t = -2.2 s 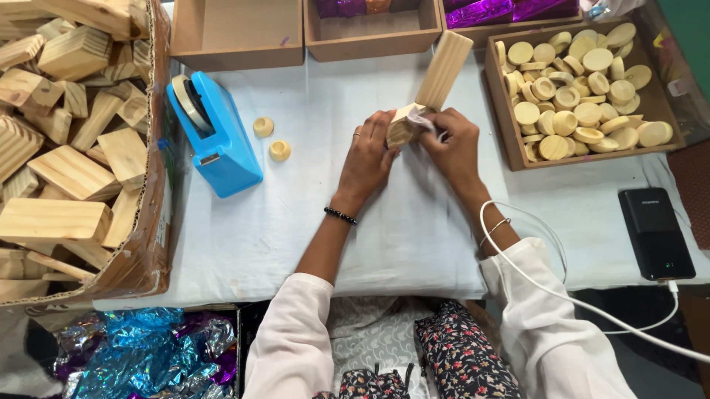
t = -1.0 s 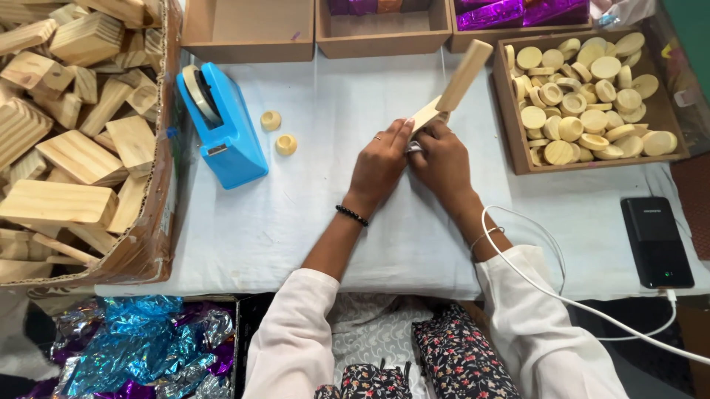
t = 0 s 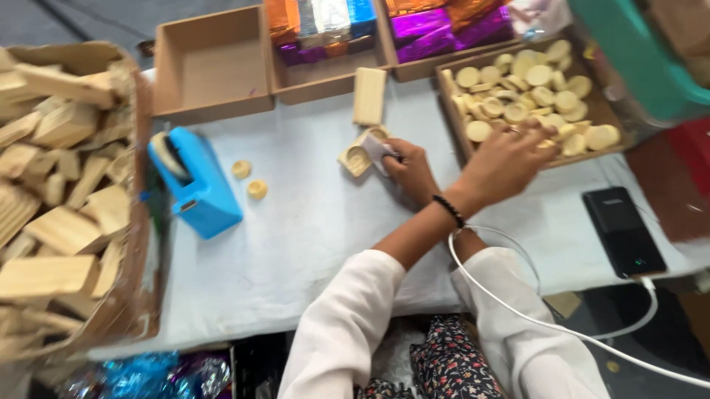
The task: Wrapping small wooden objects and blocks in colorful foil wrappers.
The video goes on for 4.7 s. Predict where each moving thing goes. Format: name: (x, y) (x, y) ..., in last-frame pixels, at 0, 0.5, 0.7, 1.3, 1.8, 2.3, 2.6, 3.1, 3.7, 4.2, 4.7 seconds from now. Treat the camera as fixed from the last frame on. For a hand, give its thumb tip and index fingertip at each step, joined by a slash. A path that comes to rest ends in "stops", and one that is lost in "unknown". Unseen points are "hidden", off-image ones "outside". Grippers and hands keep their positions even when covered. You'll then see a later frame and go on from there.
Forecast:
wooden block with two round recesses: (364, 152) (364, 152) (364, 152) (364, 152) (364, 152) (364, 152) (367, 162) (359, 167) (358, 164) (359, 164) (339, 133)
flat wooden lid: (369, 96) (369, 96) (369, 96) (369, 96) (369, 96) (369, 96) (375, 116) (384, 124) (369, 101) stops
small round wooden cup: (256, 190) (256, 190) (256, 190) (256, 190) (256, 190) (256, 190) (256, 190) (256, 190) (284, 176) (305, 166) (334, 165)
small round wooden cup: (241, 168) (241, 168) (241, 168) (241, 168) (241, 168) (241, 168) (241, 168) (241, 168) (239, 182) (265, 185) (290, 187)
small pale cloth: (377, 152) (374, 148) (372, 147) (374, 148) (371, 151) (372, 154) (394, 147) (360, 158) (372, 180) (386, 166) (370, 171)
left hand: (537, 164)/(556, 143) (468, 243)/(483, 216) (388, 239)/(392, 212) (306, 199)/(296, 166) (256, 156)/(239, 135) (352, 167)/(323, 138) (367, 183)/(351, 148) (361, 182)/(343, 143) (294, 150)/(276, 139) (313, 170)/(292, 148) (352, 173)/(332, 146)
right hand: (387, 159)/(379, 145) (384, 154)/(375, 140) (381, 155)/(374, 143) (381, 155)/(373, 145) (380, 158)/(371, 146) (380, 160)/(372, 149) (398, 149)/(392, 142) (376, 169)/(364, 148) (387, 173)/(372, 177) (399, 155)/(384, 158) (376, 170)/(359, 150)

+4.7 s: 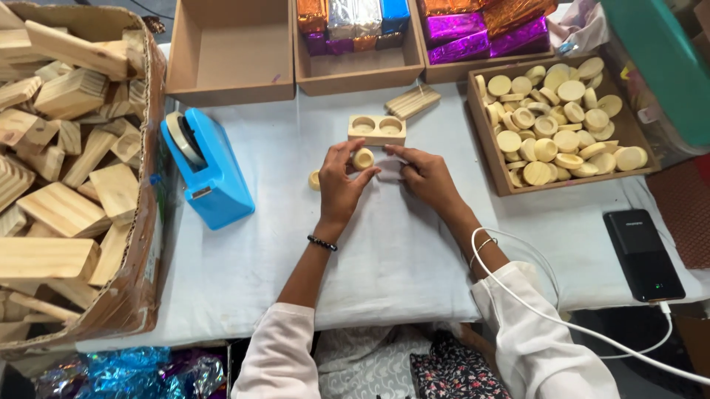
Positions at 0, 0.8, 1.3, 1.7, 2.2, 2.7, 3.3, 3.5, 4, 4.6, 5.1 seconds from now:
small round wooden cup: (362, 158) (379, 165) (389, 154) (384, 154) (384, 153) (384, 153) (387, 154) stops
small pale cloth: (397, 168) (382, 151) (393, 146) (388, 145) (388, 146) (386, 146) (393, 148) (389, 149) (389, 149) stops
left hand: (380, 168)/(363, 138) (386, 175)/(377, 138) (387, 163)/(384, 149) stops
right hand: (404, 168)/(389, 145) (389, 167)/(385, 149) (397, 155)/(398, 140) stops

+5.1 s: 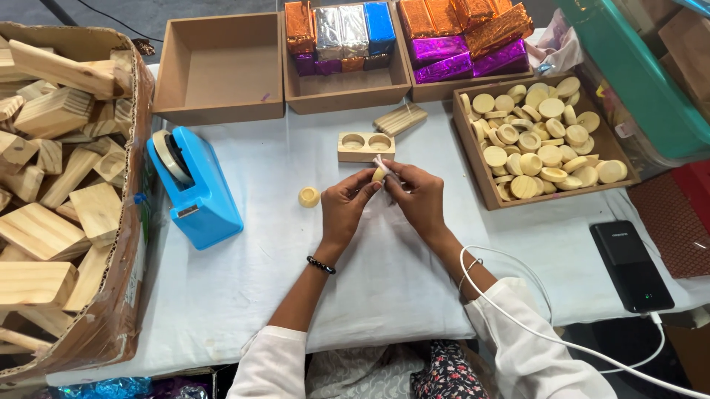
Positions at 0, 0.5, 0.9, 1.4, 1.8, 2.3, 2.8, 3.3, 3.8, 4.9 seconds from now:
small round wooden cup: (378, 174) (378, 174) (378, 176) (379, 174) (382, 172) (382, 163) (382, 154) (382, 146) stops
small round wooden cup: (309, 196) (309, 196) (309, 196) (309, 196) (309, 196) (321, 192) (324, 194) (323, 189) (365, 174) (384, 169)
small pale cloth: (383, 166) (380, 166) (381, 166) (380, 164) (387, 164) (379, 151) (372, 141) (407, 141) (377, 170) (390, 179)
left hand: (379, 184)/(374, 167) (377, 183)/(372, 165) (377, 183)/(374, 166) (377, 182)/(374, 166) (375, 188)/(373, 167) (336, 196)/(320, 171) (323, 198)/(319, 184) (320, 190)/(319, 182) (370, 175)/(365, 161) (378, 180)/(378, 163)
right hand: (385, 177)/(385, 159) (385, 176)/(384, 156) (386, 176)/(384, 158) (388, 176)/(385, 159) (391, 173)/(390, 156) (384, 132)/(388, 135) (382, 140)/(378, 140) (414, 136)/(407, 130) (379, 180)/(381, 160) (390, 172)/(393, 156)

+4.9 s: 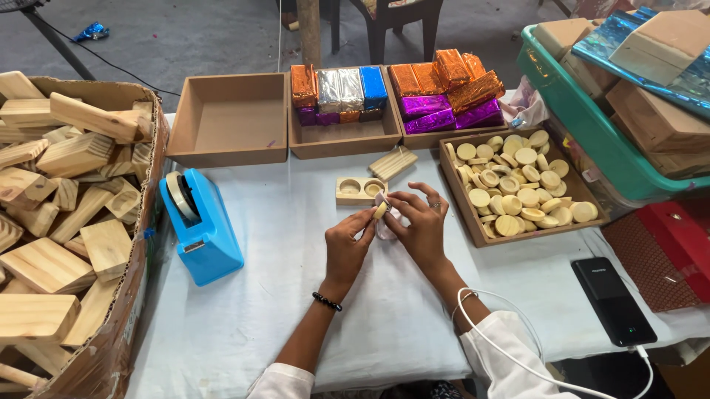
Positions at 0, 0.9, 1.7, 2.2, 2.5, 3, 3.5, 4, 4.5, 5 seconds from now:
wooden block with two round recesses: (362, 190) (362, 190) (362, 190) (362, 190) (362, 190) (374, 199) (370, 201) (374, 211) (352, 212) (361, 211)
flat wooden lid: (393, 164) (393, 164) (393, 164) (393, 164) (393, 164) (393, 164) (393, 164) (390, 177) (353, 198) (360, 198)
small round wooden cup: (380, 211) (376, 212) (375, 216) (367, 206) (343, 209) (360, 193) (357, 199) (360, 207) hidden hidden
small pale cloth: (386, 219) (377, 205) (375, 205) (380, 203) (381, 232) (370, 237) (422, 203) (446, 191) stops
left hand: (375, 221)/(375, 205) (377, 219)/(371, 203) (378, 220)/(373, 206) (369, 214)/(362, 201) (342, 210)/(333, 200) (357, 196)/(350, 184) (372, 211)/(353, 194) (363, 225)/(333, 193) (360, 223)/(342, 175) (359, 222)/(351, 189)
right hand: (386, 214)/(388, 199) (383, 214)/(385, 198) (383, 218)/(380, 198) (384, 213)/(383, 204) (381, 237)/(377, 231) (371, 253)/(363, 245) (411, 218)/(409, 207) (395, 169)/(400, 167) (369, 212)/(360, 197) (375, 217)/(365, 201)

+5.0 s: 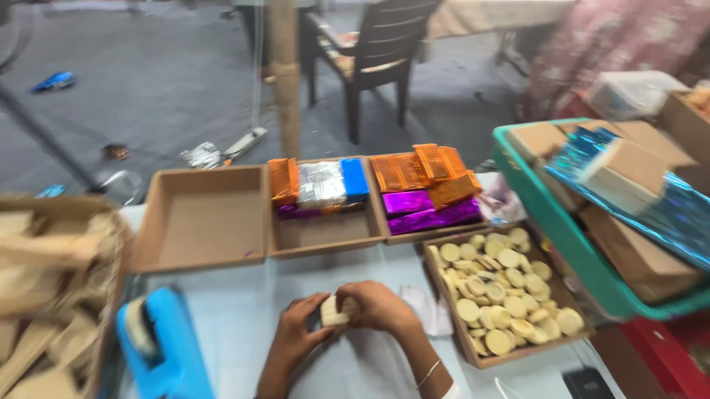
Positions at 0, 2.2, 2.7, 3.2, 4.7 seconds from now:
left hand: (334, 332)/(324, 294) outside unknown

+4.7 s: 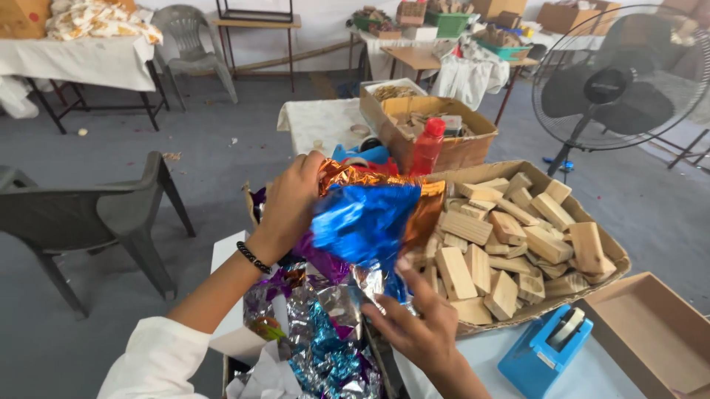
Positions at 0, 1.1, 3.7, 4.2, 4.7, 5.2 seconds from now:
orange foil sheet with silver back: (388, 194) (272, 247) hidden hidden hidden outside
blue foil sheet: (364, 225) (392, 335) hidden hidden hidden hidden
left hand: (322, 174)/(321, 166) (209, 236)/(206, 232) unknown
right hand: (365, 305)/(372, 294) (402, 348)/(404, 334) unknown

